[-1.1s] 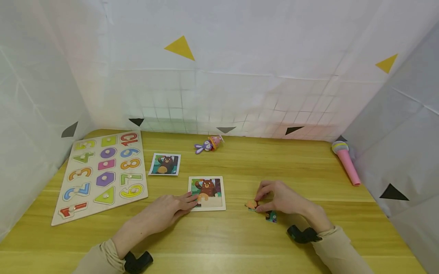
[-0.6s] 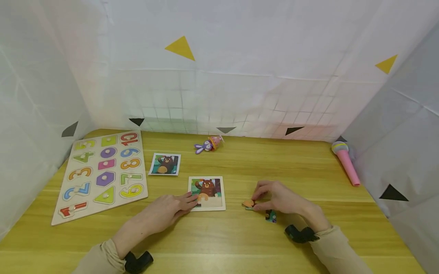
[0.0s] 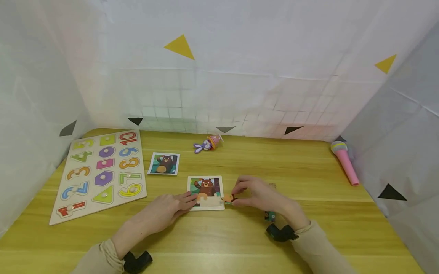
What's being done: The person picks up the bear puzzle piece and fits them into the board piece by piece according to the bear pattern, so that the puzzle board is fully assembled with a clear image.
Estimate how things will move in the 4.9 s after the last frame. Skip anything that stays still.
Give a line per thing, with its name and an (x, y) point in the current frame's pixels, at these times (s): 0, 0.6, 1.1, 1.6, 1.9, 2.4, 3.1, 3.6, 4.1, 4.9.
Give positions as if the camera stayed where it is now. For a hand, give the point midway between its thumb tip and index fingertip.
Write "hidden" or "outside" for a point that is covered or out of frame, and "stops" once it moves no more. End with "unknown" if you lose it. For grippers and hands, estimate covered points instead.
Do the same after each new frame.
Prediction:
orange and brown bear-belly puzzle piece: (228, 199) (207, 200) (204, 200) (204, 200) (204, 200) (204, 200) (206, 200) (206, 200) stops
right hand: (236, 201) (217, 202) (213, 203) (212, 204) (212, 202) (214, 203) (214, 201) (215, 201) (219, 202) (233, 207)

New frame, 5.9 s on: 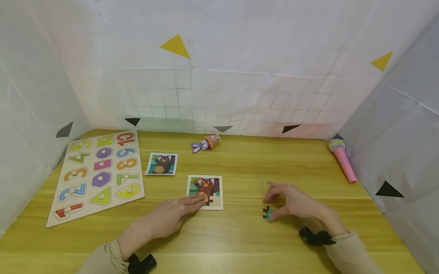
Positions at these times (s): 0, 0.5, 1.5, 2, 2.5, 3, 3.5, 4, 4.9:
teal and brown puzzle piece: (268, 214) (269, 214) (264, 205) (251, 202) (237, 199) (231, 197) (218, 197) stops
left hand: (204, 207) (204, 207) (209, 210) (211, 210) (212, 211) (213, 212) (214, 211) (215, 212) (217, 214)
right hand: (272, 211) (273, 213) (270, 209) (257, 205) (244, 202) (236, 200) (225, 200) stops

